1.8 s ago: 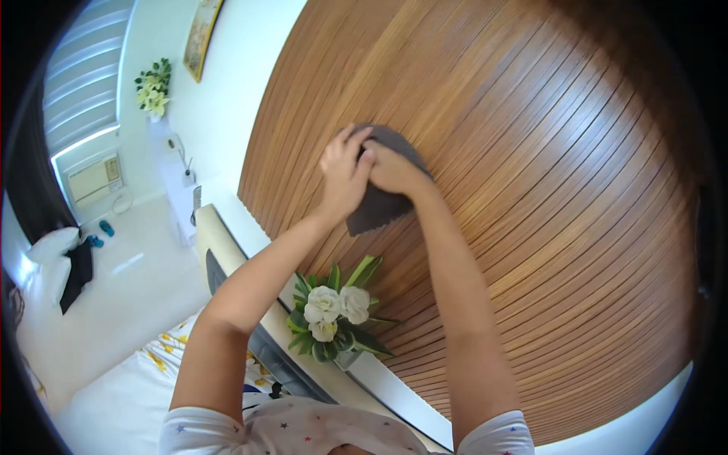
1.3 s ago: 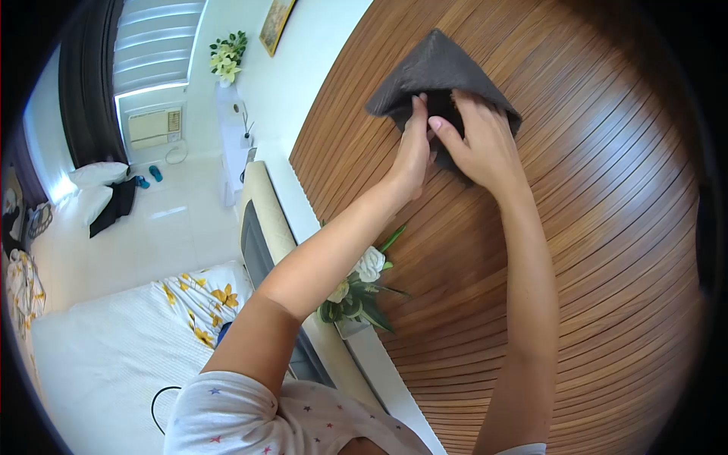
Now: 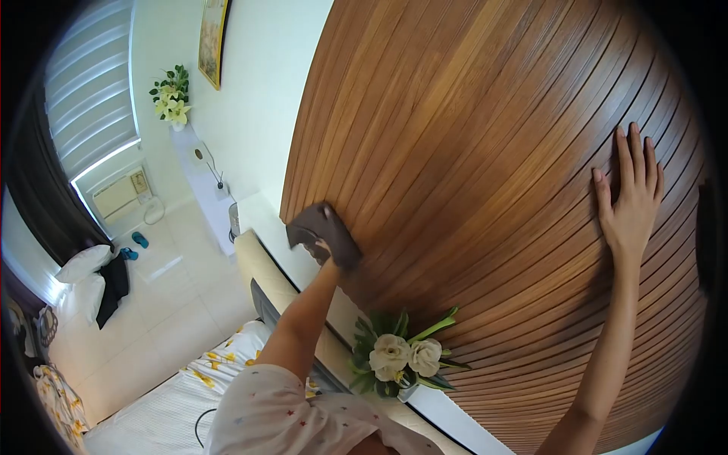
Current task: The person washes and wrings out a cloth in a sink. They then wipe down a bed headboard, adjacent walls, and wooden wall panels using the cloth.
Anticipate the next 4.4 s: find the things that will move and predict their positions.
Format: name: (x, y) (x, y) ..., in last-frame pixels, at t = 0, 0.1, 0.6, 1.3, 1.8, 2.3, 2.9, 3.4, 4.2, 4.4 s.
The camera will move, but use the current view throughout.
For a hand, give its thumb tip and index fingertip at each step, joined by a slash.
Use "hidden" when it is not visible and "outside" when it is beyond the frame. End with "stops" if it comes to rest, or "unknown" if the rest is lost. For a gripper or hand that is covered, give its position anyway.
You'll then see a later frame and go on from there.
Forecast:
dark grey cloth: (324, 232) (327, 202) (396, 40) outside (597, 17) hidden hidden (602, 0) (626, 360) (595, 343)
left hand: (330, 220)/(336, 214) (336, 185)/(332, 177) (447, 40)/(404, 0) outside unknown
right hand: (606, 166)/(621, 129) (606, 166)/(621, 129) (607, 169)/(624, 129) (607, 172)/(627, 132) (608, 175)/(625, 135) (610, 175)/(626, 139) (601, 177)/(618, 144) (657, 275)/(672, 253) unknown

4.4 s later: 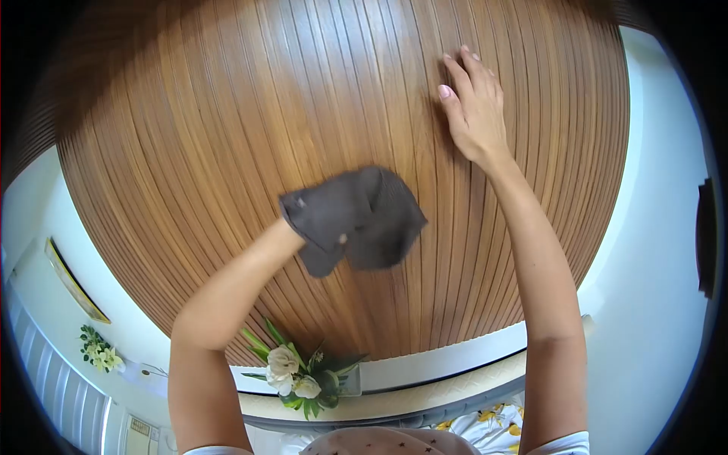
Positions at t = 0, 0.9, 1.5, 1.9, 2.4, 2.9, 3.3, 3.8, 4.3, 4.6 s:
dark grey cloth: (355, 216) (419, 245) (437, 333) (375, 274) (409, 337) (362, 379) (363, 376) (381, 398) (404, 396) (413, 390)
white rose arrangement in a pot: (298, 373) (298, 373) (298, 373) (298, 373) (298, 373) (298, 373) (294, 374) (301, 374) (314, 375) (340, 375)
left hand: (349, 229)/(375, 191) (432, 238)/(428, 212) (440, 349)/(437, 310) (246, 320)/(248, 300) (242, 387)/(248, 384) (292, 402)/(284, 388) (299, 408)/(294, 391) (284, 395)/(283, 382) (297, 392)/(301, 380) (318, 398)/(324, 380)
right hand: (445, 89)/(451, 56) (464, 135)/(467, 102) (452, 308)/(437, 302) (373, 227)/(394, 168) (415, 346)/(423, 327) (354, 387)/(349, 378) (339, 380)/(331, 371) (380, 391)/(376, 381) (412, 388)/(410, 378) (439, 391)/(422, 381)

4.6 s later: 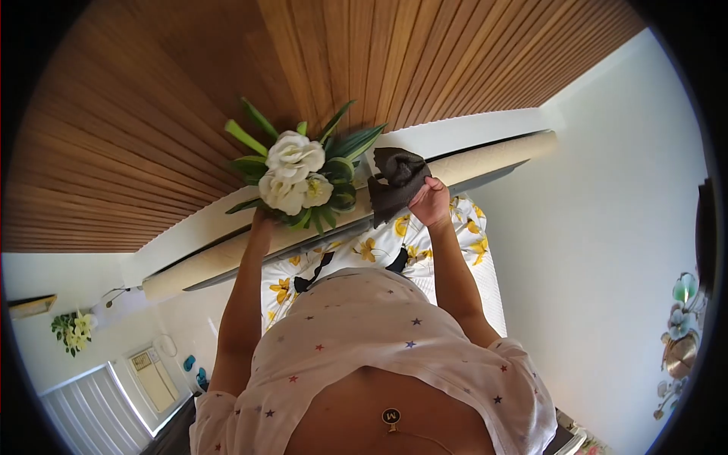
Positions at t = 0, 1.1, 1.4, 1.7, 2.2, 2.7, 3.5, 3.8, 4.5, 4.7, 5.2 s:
dark grey cloth: (397, 180) (484, 130) (473, 156) (420, 176) (404, 181) (325, 260) (323, 206) (330, 233) (331, 195) (322, 213) (318, 230)
white rose arrangement in a pot: (303, 177) (345, 160) (356, 154) (354, 153) (331, 157) stops
left hand: (278, 219)/(277, 192) (313, 203)/(310, 183) (319, 200)/(313, 173) (316, 203)/(306, 179) (304, 205)/(288, 182) (300, 238)/(321, 231) (284, 195)/(302, 187) (284, 179)/(307, 172) (284, 176)/(306, 166) (293, 175)/(316, 169) (282, 169)/(313, 159)
right hand: (430, 178)/(407, 166) (511, 116)/(514, 96) (490, 147)/(493, 128) (416, 171)/(410, 156) (400, 177)/(395, 157) (339, 285)/(311, 243) (344, 216)/(328, 196) (348, 239)/(339, 227) (351, 213)/(335, 191) (341, 234)/(330, 220) (335, 241)/(324, 221)

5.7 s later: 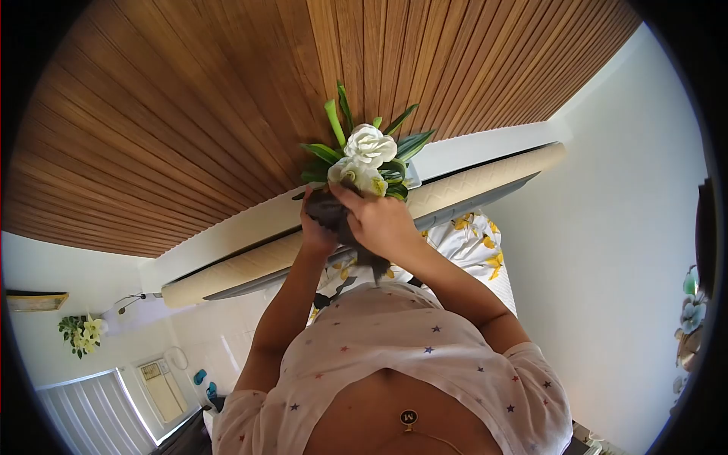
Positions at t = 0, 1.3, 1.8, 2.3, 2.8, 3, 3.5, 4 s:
dark grey cloth: (338, 218) (428, 140) (433, 117) (447, 196) (279, 224) (286, 217) (197, 258) (111, 184)
left hand: (305, 191)/(333, 179) (354, 170)/(335, 150) (359, 171)/(341, 153) (312, 214)/(308, 200) (280, 209)/(264, 200) (315, 211)/(298, 197) (197, 248)/(193, 244) (127, 158)/(97, 168)
right hand: (354, 216)/(336, 186) (439, 163)/(438, 122) (437, 155)/(426, 126) (459, 201)/(454, 180) (371, 265)/(362, 241) (350, 264)/(341, 246) (409, 244)/(403, 235) (188, 150)/(168, 113)

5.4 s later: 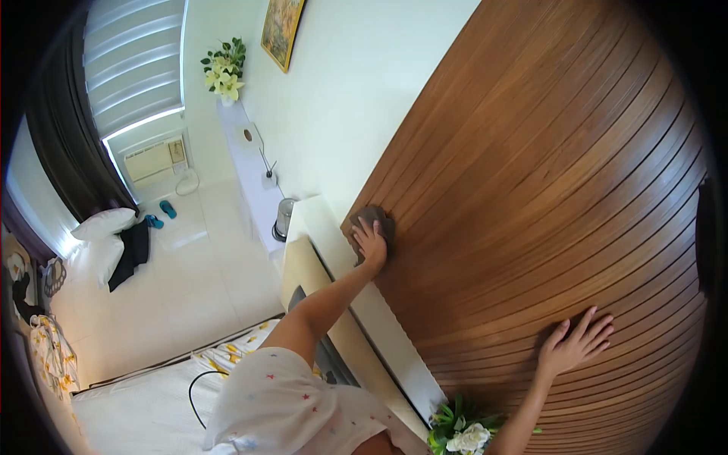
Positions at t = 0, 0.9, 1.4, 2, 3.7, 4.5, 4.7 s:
dark grey cloth: (373, 227) (278, 307) (258, 332) (313, 229) hidden (323, 180) (319, 206)
left hand: (381, 218)/(368, 211) (256, 278)/(277, 274) (238, 302)/(262, 301) (305, 207)/(321, 206) unknown

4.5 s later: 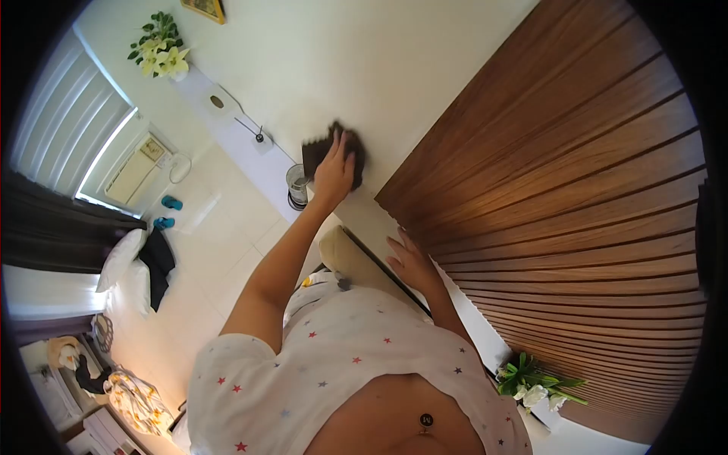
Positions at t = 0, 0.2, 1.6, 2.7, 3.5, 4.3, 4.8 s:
dark grey cloth: (334, 157) (337, 180) (381, 127) outside hidden hidden hidden
left hand: (354, 156)/(345, 130) (357, 196)/(348, 172) (397, 150)/(369, 118) outside unknown
right hand: (392, 258)/(390, 239) (400, 271)/(404, 252) (410, 273)/(412, 256) unknown

